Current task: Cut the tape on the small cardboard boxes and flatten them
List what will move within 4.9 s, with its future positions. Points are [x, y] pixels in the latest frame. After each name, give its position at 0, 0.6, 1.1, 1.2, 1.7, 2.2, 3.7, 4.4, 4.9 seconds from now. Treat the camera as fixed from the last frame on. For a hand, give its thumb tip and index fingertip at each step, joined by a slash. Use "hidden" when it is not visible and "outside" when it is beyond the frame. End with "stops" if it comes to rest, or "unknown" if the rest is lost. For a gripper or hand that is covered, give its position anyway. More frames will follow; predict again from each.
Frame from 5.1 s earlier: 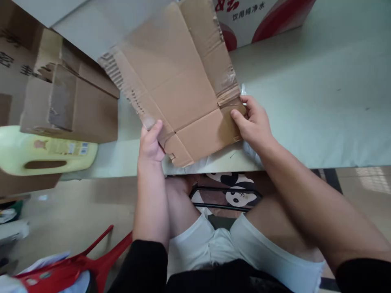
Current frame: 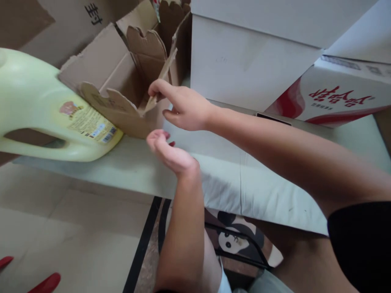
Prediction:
small taped brown cardboard box: [119, 88] [284, 175] [346, 177] [362, 175] [348, 175] [332, 175] stops
left hand: [159, 134]/[162, 137] [182, 119]/[193, 117] [265, 117]/[279, 127] [275, 117]/[281, 131] [280, 127]/[263, 133] [274, 130]/[264, 130] [270, 132]/[262, 130] [288, 140]/[282, 138] [290, 141]/[281, 143]
right hand: [169, 111]/[149, 104] [378, 175]/[354, 175] [343, 219]/[346, 174] [340, 219]/[372, 180] [332, 196]/[339, 175] [341, 210]/[325, 181] [343, 207]/[321, 180] [337, 207]/[321, 181] [379, 211]/[326, 176]

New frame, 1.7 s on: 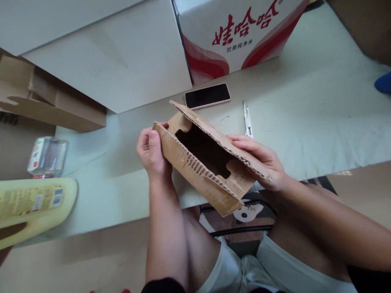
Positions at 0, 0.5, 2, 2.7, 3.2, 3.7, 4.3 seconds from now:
white utility knife: [247, 120] [247, 120] [247, 120] [247, 120] [247, 120] [249, 121] [253, 92]
left hand: [151, 130]/[164, 133] [158, 131]/[162, 129] [161, 132]/[162, 130] [168, 138]/[175, 131] [167, 138]/[181, 136] [168, 140]/[181, 134] [175, 143]/[186, 137]
right hand: [245, 167]/[237, 145] [248, 183]/[231, 157] [250, 179]/[231, 155] [248, 180]/[230, 156] [275, 171]/[231, 150] [243, 137]/[244, 134] [262, 126]/[256, 121]

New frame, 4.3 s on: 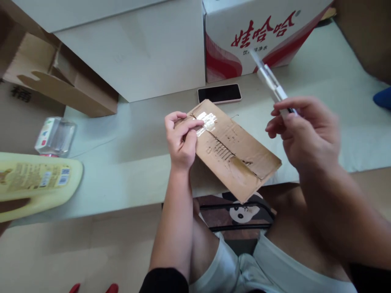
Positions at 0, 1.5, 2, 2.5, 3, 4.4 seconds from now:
small taped brown cardboard box: [229, 151] [222, 151] [221, 151] [220, 151] [219, 151] [225, 150]
white utility knife: [273, 85] [234, 137] [231, 142] [228, 146] [231, 150] [253, 140]
left hand: [190, 130]/[202, 125] [192, 129]/[192, 122] [192, 130]/[192, 121] [192, 128]/[192, 123] [191, 131]/[192, 124] [190, 131]/[188, 126]
right hand: [277, 117]/[272, 112] [241, 148]/[225, 139] [241, 150]/[222, 145] [239, 156]/[222, 151] [238, 159]/[223, 156] [258, 149]/[243, 148]

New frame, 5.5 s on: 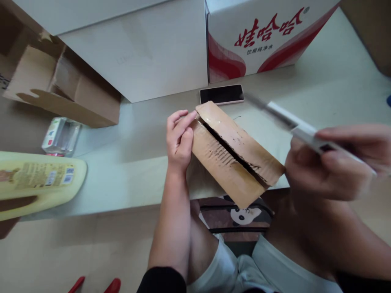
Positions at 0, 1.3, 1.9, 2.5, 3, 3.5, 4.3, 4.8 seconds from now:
small taped brown cardboard box: [232, 153] [186, 101] [230, 121] [210, 148] [210, 147] [212, 148] [212, 149] [215, 156]
white utility knife: hidden [257, 122] [257, 122] [257, 122] [257, 122] [258, 121] [265, 125] [253, 158]
left hand: [190, 130]/[193, 116] [158, 122]/[170, 119] [204, 138]/[209, 158] [181, 136]/[175, 122] [180, 133]/[173, 124] [178, 132]/[174, 124] [171, 128]/[169, 119] [165, 129]/[170, 125]

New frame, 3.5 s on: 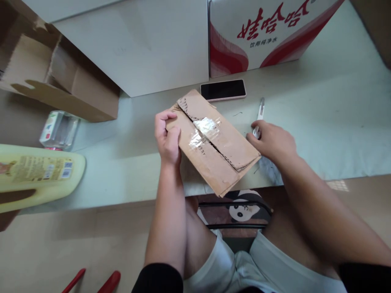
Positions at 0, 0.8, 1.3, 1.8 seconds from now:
small taped brown cardboard box: [212, 143] [212, 144] [214, 151] [217, 152]
white utility knife: [260, 117] [268, 117] [254, 152] [262, 167]
left hand: [177, 126]/[174, 119] [170, 122]/[168, 113] [164, 122]/[169, 119] [176, 121]/[176, 118]
right hand: [250, 134]/[252, 129] [290, 143]/[279, 134] [254, 158]/[255, 152] [260, 177]/[255, 181]

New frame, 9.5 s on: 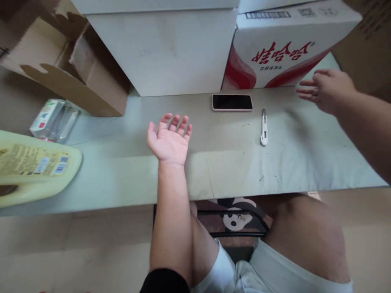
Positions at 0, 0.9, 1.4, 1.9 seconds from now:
small brown cardboard box with notched flaps: [70, 72] [70, 72] [129, 106] [223, 123]
left hand: [151, 121]/[168, 118] [109, 151]/[116, 152] [96, 160]/[109, 152] [144, 134]/[177, 129]
right hand: [310, 67]/[296, 80] [91, 107]/[73, 100] [145, 108]/[154, 113] [253, 138]/[275, 109]

